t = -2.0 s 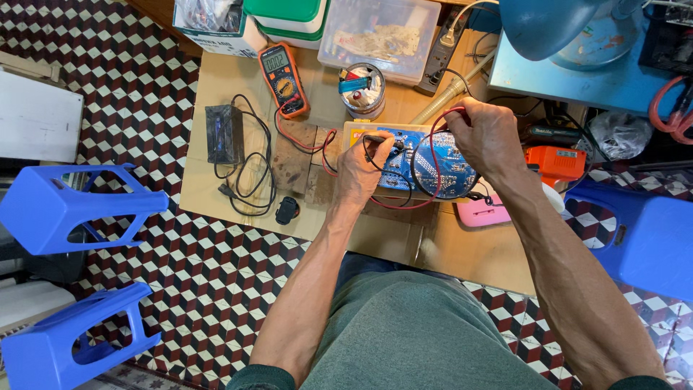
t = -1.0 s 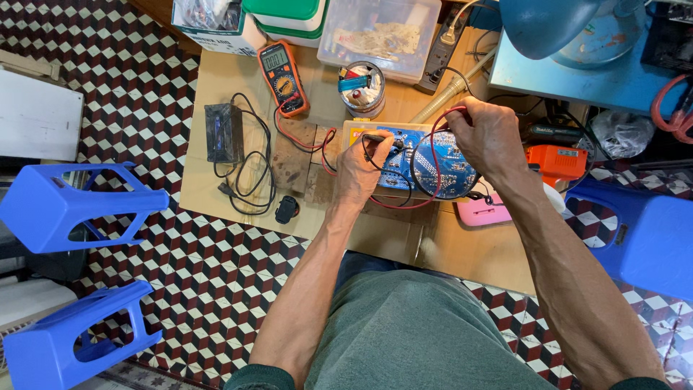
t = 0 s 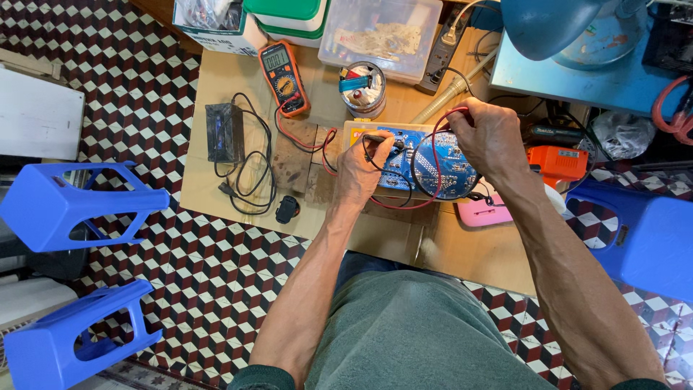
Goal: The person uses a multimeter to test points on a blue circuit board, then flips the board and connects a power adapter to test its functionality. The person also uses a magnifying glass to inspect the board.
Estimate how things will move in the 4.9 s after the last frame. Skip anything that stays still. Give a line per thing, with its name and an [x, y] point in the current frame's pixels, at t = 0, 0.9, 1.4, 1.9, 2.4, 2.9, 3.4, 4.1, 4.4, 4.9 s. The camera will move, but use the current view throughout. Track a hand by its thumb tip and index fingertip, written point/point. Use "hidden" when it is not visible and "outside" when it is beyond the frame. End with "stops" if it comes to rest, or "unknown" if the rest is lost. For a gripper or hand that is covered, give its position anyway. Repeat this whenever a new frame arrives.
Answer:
red multimeter probe: [458, 114] [452, 113] [435, 112] [435, 111] [438, 112] [439, 110] [443, 108] [446, 108] stops
right hand: [449, 113]/[454, 114] [443, 112]/[452, 116] [429, 107]/[443, 116] [429, 109]/[440, 114] [433, 108]/[445, 115] [434, 107]/[443, 113] [436, 106]/[446, 113] stops

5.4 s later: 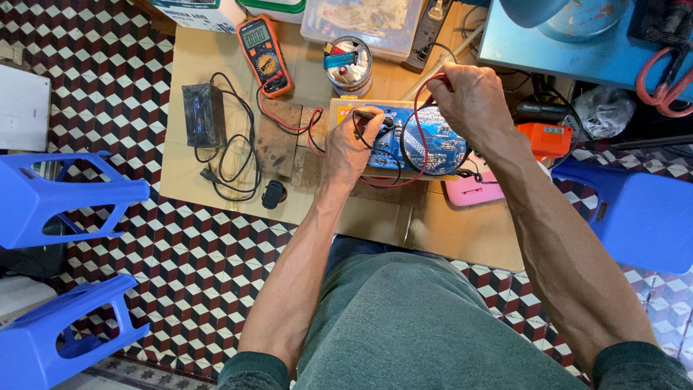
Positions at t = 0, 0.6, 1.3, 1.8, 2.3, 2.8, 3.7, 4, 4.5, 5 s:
red multimeter probe: [440, 81] [438, 81] [451, 85] stops

